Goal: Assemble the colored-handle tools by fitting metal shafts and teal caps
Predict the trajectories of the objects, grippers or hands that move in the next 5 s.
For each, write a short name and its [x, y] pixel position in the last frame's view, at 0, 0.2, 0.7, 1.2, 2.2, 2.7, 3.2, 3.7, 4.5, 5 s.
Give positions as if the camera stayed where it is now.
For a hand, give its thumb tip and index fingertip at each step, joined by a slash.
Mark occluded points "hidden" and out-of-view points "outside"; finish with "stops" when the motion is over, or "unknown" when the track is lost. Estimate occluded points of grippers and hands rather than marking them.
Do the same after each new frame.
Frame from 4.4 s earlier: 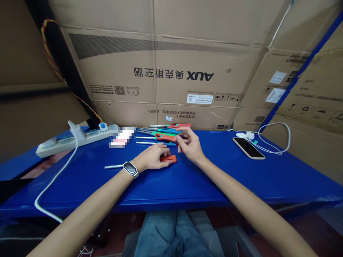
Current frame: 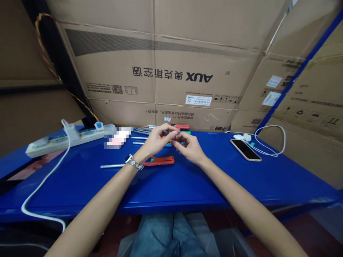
small screwdriver: [175, 142] [174, 142] [174, 143] [173, 143] [173, 142] [173, 142] [172, 142] [172, 142] [172, 144] [182, 157]
left hand: [179, 134]/[178, 136] [178, 135]/[178, 137] [177, 134]/[178, 136] [178, 134]/[179, 135] [175, 133]/[178, 134] [176, 134]/[178, 136] [175, 134]/[176, 135] [175, 134]/[176, 135] [176, 134]/[171, 132] [169, 156]/[170, 158]
right hand: [171, 142]/[173, 142] [171, 143]/[171, 140] [170, 143]/[169, 141] [170, 141]/[169, 141] [170, 140]/[171, 143] [169, 142]/[170, 144] [169, 142]/[169, 144] [169, 141]/[168, 145] [167, 142]/[167, 142] [176, 156]/[182, 158]

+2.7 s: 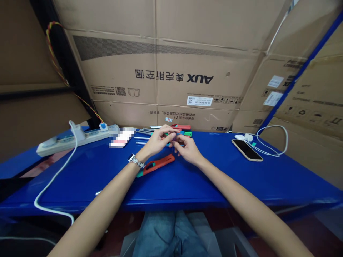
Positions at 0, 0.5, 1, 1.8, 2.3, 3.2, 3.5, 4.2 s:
orange utility lighter body: [159, 163] [159, 163] [159, 163] [159, 163] [159, 163] [158, 164] [156, 164] [166, 138]
small screwdriver: [174, 142] [174, 142] [174, 142] [174, 143] [184, 156] [190, 166] stops
metal lighter shaft: [99, 193] [99, 193] hidden hidden hidden [132, 180] [131, 180] [151, 122]
teal cap: [140, 174] [140, 174] [140, 174] [140, 174] [140, 174] [139, 176] [138, 176] [160, 130]
left hand: [177, 134]/[179, 136] [176, 134]/[178, 135] [176, 134]/[177, 135] [177, 134]/[173, 132] [170, 155]/[171, 157] [165, 148]/[167, 151] [159, 146]/[159, 149] [146, 116]/[141, 119]
right hand: [171, 142]/[172, 144] [171, 141]/[171, 144] [170, 141]/[170, 144] [169, 142]/[168, 142] [178, 155]/[184, 157] [168, 163]/[168, 155] [168, 165]/[167, 155] [176, 140]/[176, 145]

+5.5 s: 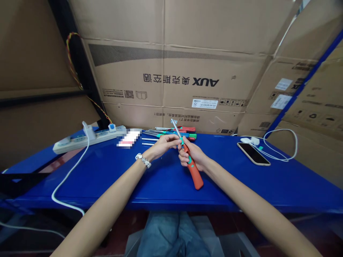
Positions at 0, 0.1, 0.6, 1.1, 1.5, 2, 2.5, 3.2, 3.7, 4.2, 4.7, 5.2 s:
orange utility lighter body: [192, 167] [192, 167] [191, 172] [192, 175] [192, 166] [185, 162] [185, 161] [176, 142] [174, 142] stops
metal lighter shaft: [176, 129] [175, 129] [172, 140] [165, 140] [179, 133] [181, 130] [176, 130] [158, 124] [155, 129] [151, 133] [156, 126] [152, 133]
teal cap: [182, 141] [180, 139] [166, 129] [153, 130] hidden hidden hidden hidden hidden [143, 160] stops
left hand: [184, 143]/[181, 144] [181, 138]/[179, 139] [166, 125]/[169, 127] [154, 123]/[151, 129] [166, 148]/[165, 148] [184, 145]/[180, 137] [184, 148]/[181, 139] [175, 138]/[172, 134] [175, 142]/[172, 142] [174, 141]/[172, 141] [173, 142]/[174, 141] [156, 139]/[158, 139]
right hand: [181, 135]/[179, 148] [181, 135]/[178, 148] [175, 142]/[175, 152] [172, 147]/[173, 156] [181, 140]/[179, 145] [181, 137]/[176, 138] [178, 142]/[173, 134] [176, 148]/[176, 143] [175, 146]/[173, 142] [173, 146]/[169, 145] [176, 144]/[172, 143] [174, 143]/[170, 144]

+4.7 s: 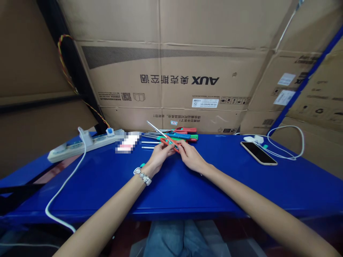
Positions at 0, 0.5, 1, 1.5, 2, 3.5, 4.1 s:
orange utility lighter body: [175, 145] [173, 144] [174, 144] [174, 143] [174, 142] [182, 139] [185, 145]
orange handle shell half: hidden [164, 153] [157, 144] [155, 145] [156, 150] [173, 151] [175, 144]
metal lighter shaft: [155, 128] [151, 136] [151, 137] [151, 137] [151, 142] [146, 154] [146, 154]
teal lighter trigger: hidden hidden hidden [165, 148] [169, 156] stops
left hand: [175, 144]/[175, 143] [156, 141]/[158, 142] [162, 148]/[162, 146] [159, 147]/[159, 149] [159, 154]/[157, 156] [180, 157]/[179, 150] [182, 125]/[176, 133]
right hand: [178, 146]/[173, 145] [175, 145]/[172, 146] [179, 148]/[175, 149] [180, 145]/[175, 147] [181, 143]/[177, 145] [186, 141]/[181, 141] [181, 144]/[178, 138]

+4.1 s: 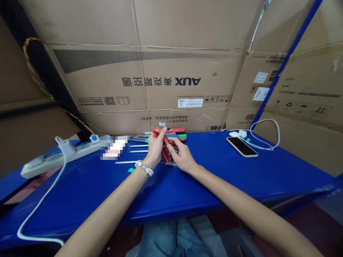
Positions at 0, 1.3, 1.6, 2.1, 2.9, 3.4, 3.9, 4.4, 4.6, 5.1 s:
orange utility lighter body: [170, 146] [193, 134] [190, 135] stops
orange handle shell half: [161, 146] [181, 131] [180, 133] [185, 132] [186, 135] stops
orange utility lighter with teal trigger: [159, 141] [159, 141] [159, 141] [159, 141] [156, 145] [155, 146] [154, 152] [168, 171] [169, 173] [172, 175]
teal cap: hidden [147, 141] [147, 141] [147, 141] hidden hidden [139, 138] [156, 149] [158, 152] [159, 148]
left hand: [167, 127]/[162, 135] [185, 136]/[186, 135] [180, 136]/[179, 135] [183, 137]/[186, 136] [144, 148]/[146, 148] [149, 145]/[152, 147] [138, 131]/[143, 136] [158, 142]/[157, 151] [160, 143]/[162, 151] [160, 148]/[161, 148]
right hand: [168, 146]/[165, 140] [198, 139]/[194, 135] [191, 138]/[188, 134] [193, 134]/[191, 131] [161, 151]/[164, 147] [164, 146]/[166, 144] [159, 157]/[164, 160] [153, 150]/[154, 154] [153, 152]/[155, 157] [156, 145]/[159, 155]

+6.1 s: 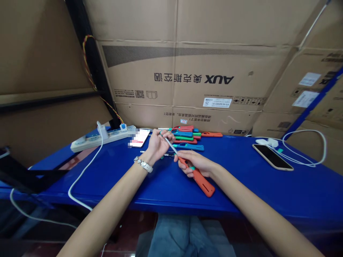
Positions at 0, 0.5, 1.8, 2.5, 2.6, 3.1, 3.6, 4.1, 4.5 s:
small screwdriver: [200, 157] [200, 157] [200, 157] [200, 157] [200, 157] [202, 160] [196, 146] [195, 150] [194, 151]
orange utility lighter with teal trigger: [198, 177] [201, 169] [187, 156] [180, 166] [179, 167] [181, 164] [179, 164] stops
teal cap: [160, 133] hidden hidden [171, 150] [171, 150] hidden hidden hidden hidden
left hand: [162, 126]/[159, 134] [171, 139]/[170, 144] [190, 150]/[188, 141] [174, 164]/[160, 171] [180, 178]/[178, 171] [187, 168]/[183, 163] [189, 168]/[186, 165] stops
right hand: [176, 153]/[176, 161] [188, 145]/[183, 147] [183, 146]/[180, 137] [184, 170]/[179, 166] [182, 172]/[179, 170] [194, 154]/[195, 154] [193, 145]/[196, 142] [189, 149]/[194, 147] [188, 150]/[190, 146]

